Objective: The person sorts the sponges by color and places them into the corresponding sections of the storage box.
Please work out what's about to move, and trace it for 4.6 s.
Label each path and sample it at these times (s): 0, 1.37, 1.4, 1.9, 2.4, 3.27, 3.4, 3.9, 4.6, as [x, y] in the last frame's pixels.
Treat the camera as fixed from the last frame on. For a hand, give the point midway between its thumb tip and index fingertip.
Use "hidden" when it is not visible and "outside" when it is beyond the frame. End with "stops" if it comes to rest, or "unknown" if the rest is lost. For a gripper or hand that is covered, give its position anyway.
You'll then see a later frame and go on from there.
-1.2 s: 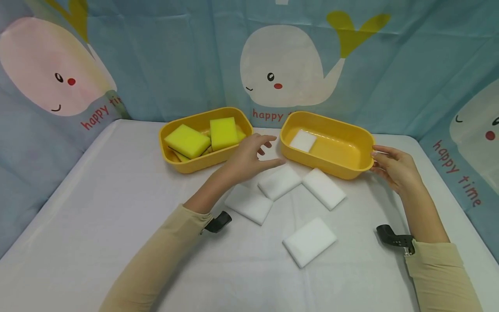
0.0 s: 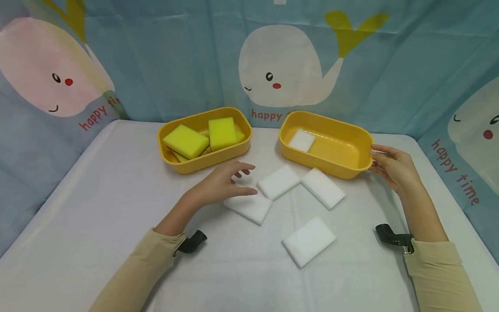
white sponge: [249, 205] [249, 205] [249, 205] [249, 206] [249, 206] [250, 198] [251, 197] [266, 183] [284, 166]
left hand: [250, 180] [241, 206] [241, 206] [240, 206] [239, 206] [241, 199] [242, 197] [257, 187] [275, 167]

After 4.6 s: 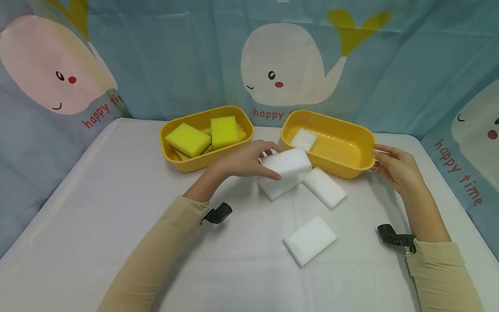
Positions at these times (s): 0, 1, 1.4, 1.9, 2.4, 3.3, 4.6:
white sponge: [286, 165] [309, 145] [321, 139] [331, 136] [334, 135] [337, 146] [332, 152]
left hand: [277, 166] [300, 147] [312, 142] [323, 139] [326, 139] [334, 145] [321, 144]

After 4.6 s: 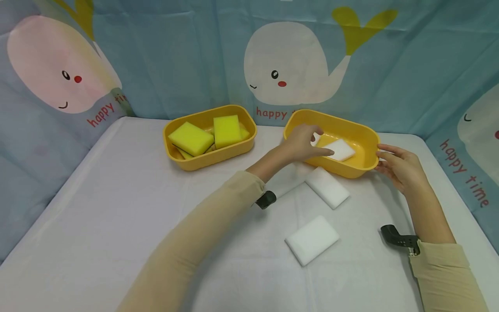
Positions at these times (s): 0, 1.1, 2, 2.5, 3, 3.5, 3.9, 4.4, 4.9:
white sponge: [288, 181] [288, 181] [288, 181] [284, 180] [284, 180] [282, 180] [282, 177] [282, 177] [283, 172]
left hand: [324, 144] [297, 158] [286, 171] [285, 177] [283, 178] [282, 176] [281, 174] [281, 173] [282, 168]

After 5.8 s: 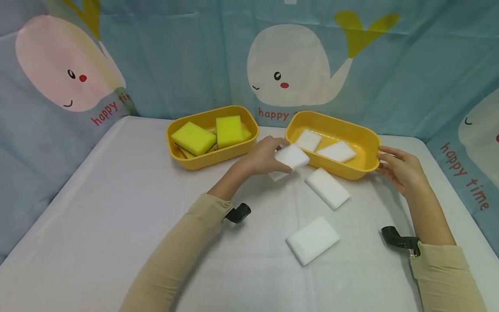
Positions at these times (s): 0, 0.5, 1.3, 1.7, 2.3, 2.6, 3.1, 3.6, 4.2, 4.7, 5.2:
white sponge: [289, 160] [293, 153] [305, 140] [310, 137] [316, 127] [320, 126] [319, 126] [316, 134] [311, 140] stops
left hand: [287, 157] [290, 151] [303, 136] [307, 133] [313, 125] [317, 126] [316, 125] [315, 126] [319, 128] [317, 141] [315, 174]

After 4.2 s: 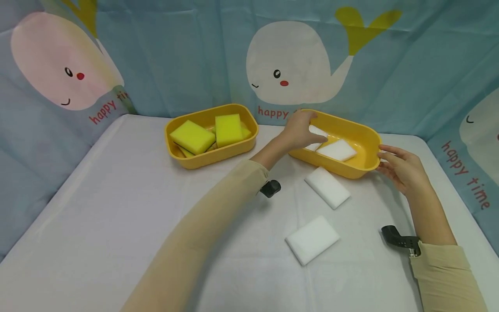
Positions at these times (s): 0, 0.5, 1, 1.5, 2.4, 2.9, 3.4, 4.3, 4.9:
white sponge: [313, 240] [313, 240] [313, 240] [313, 240] [317, 236] [318, 237] [317, 233] [317, 226] [318, 213]
left hand: [319, 127] [317, 140] [315, 173] [313, 204] [319, 234] [317, 237] [316, 234] [312, 226] [312, 215]

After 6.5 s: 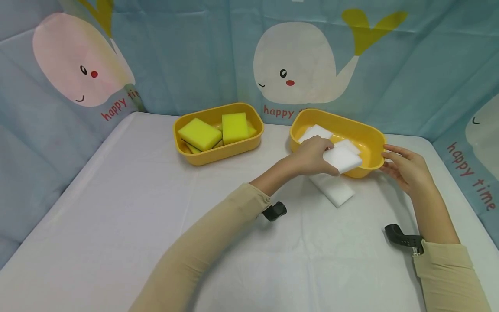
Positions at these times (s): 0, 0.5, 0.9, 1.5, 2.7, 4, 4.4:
white sponge: [339, 161] [341, 152] [345, 148] [352, 143] [359, 137] [350, 147] [350, 147]
left hand: [333, 160] [335, 155] [338, 151] [344, 148] [353, 144] [348, 143] [344, 147]

